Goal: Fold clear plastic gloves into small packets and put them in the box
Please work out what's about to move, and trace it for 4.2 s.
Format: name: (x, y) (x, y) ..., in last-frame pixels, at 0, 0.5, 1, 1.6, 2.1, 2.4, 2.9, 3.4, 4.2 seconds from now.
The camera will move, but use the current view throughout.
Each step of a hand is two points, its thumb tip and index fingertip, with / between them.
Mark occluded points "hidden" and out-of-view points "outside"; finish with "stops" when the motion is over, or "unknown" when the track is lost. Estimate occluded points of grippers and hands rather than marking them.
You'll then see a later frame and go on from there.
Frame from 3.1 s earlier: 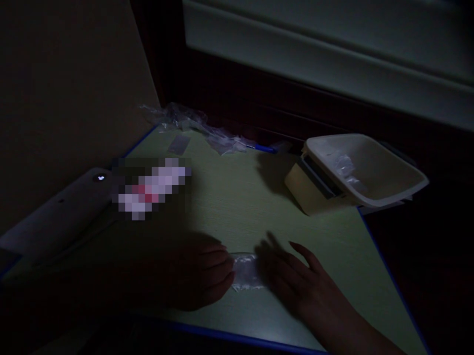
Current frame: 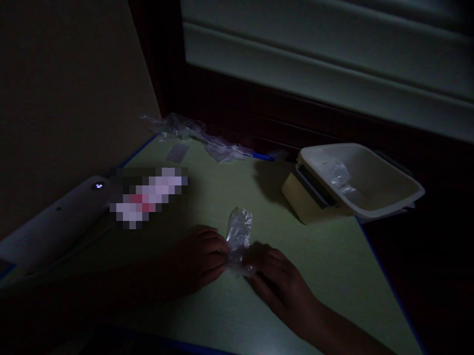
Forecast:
clear plastic glove: (238, 244) (236, 242) (236, 244) (239, 246) (238, 244) (239, 246) (240, 253) (239, 258) (234, 259)
left hand: (227, 266)/(228, 270) (227, 253)/(219, 264) (226, 251)/(224, 253) (229, 268)/(233, 258) (221, 256)/(232, 248) (227, 257)/(230, 258) (232, 272)/(235, 266) (224, 256)/(237, 246) (227, 264)/(229, 263)
right hand: (250, 273)/(240, 270) (252, 270)/(248, 264) (241, 279)/(230, 262) (245, 274)/(238, 258) (252, 268)/(239, 260) (246, 277)/(239, 259) (250, 269)/(241, 265) (251, 271)/(245, 251) (242, 278)/(233, 268)

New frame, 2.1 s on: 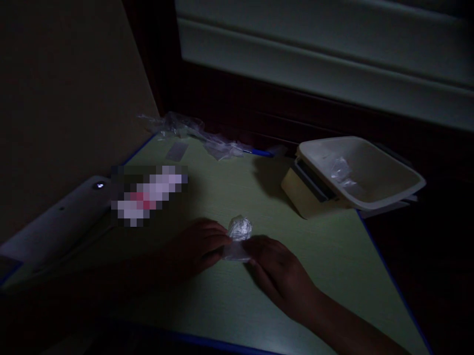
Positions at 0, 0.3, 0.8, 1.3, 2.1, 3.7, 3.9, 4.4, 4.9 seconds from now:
clear plastic glove: (238, 240) (239, 241) (241, 248) (240, 253) (235, 254) (239, 258) (240, 265) (280, 253) (404, 153)
left hand: (222, 251)/(233, 243) (228, 252)/(231, 254) (233, 267)/(236, 261) (224, 251)/(237, 242) (228, 259)/(230, 258) (226, 249)/(224, 257) (232, 260)/(229, 263) (264, 250)/(262, 249) (324, 198)/(334, 191)
right hand: (252, 262)/(240, 255) (246, 270)/(239, 254) (250, 263)/(241, 260) (252, 265)/(245, 245) (243, 272)/(234, 263) (249, 273)/(250, 240) (246, 267)/(244, 256) (290, 247)/(287, 253) (407, 148)/(402, 147)

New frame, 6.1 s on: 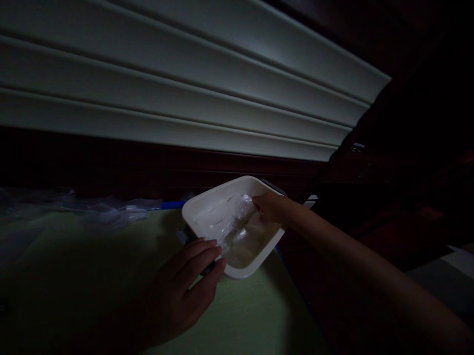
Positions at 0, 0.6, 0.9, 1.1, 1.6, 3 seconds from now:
clear plastic glove: (255, 223) (252, 229) (250, 233) (249, 232) (253, 229) (222, 257)
left hand: (211, 274)/(224, 264) (213, 274)/(226, 265) (213, 278)/(225, 267) (213, 279)/(226, 267) (214, 281)/(227, 266) outside
right hand: (262, 217)/(256, 210) (258, 226)/(258, 223) (254, 229)/(259, 225) (253, 230)/(259, 227) (260, 229)/(261, 224) (22, 283)/(30, 264)

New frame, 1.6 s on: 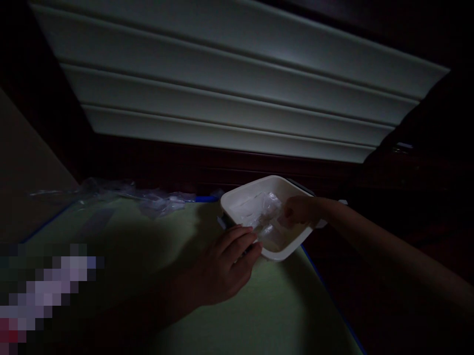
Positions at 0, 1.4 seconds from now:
clear plastic glove: (278, 225) (259, 239)
left hand: (249, 260)/(261, 249) (113, 350)/(131, 323)
right hand: (285, 225)/(286, 221) (108, 245)/(110, 232)

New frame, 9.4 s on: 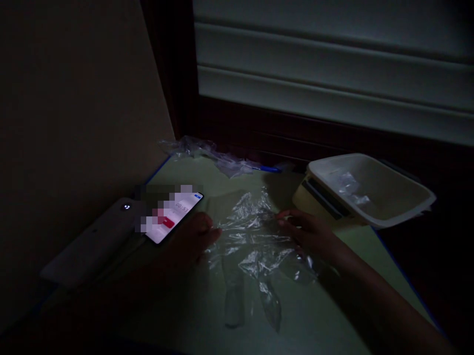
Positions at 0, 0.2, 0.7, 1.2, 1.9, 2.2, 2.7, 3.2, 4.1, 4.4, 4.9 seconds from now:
clear plastic glove: (253, 247) (253, 250) (254, 254) (256, 255) (262, 252) (264, 251) (264, 249) (263, 249) (259, 250) (261, 253) (264, 254)
right hand: (276, 221)/(275, 221) (277, 222)/(276, 215) (261, 254)/(254, 224) (267, 264)/(258, 244) (238, 285)/(236, 285) (240, 277)/(240, 283) (239, 280)/(239, 284) (249, 255)/(246, 247) (252, 265)/(238, 255) (258, 266)/(247, 261) (251, 328)/(247, 317)

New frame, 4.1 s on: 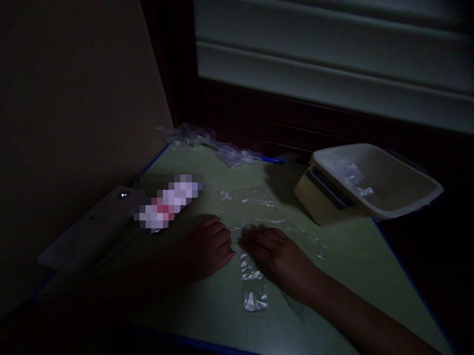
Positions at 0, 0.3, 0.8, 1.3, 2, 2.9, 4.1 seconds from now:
left hand: (236, 251)/(228, 250) (233, 246)/(233, 246) (237, 259)/(240, 255) (237, 258)/(238, 255) (240, 260)/(243, 258) (241, 275)/(247, 260) (244, 273)/(245, 270)
right hand: (251, 254)/(238, 245) (258, 256)/(247, 251) (250, 314)/(246, 303) (260, 257)/(257, 268) (269, 236)/(263, 222) (268, 268)/(256, 250) (270, 260)/(263, 262)

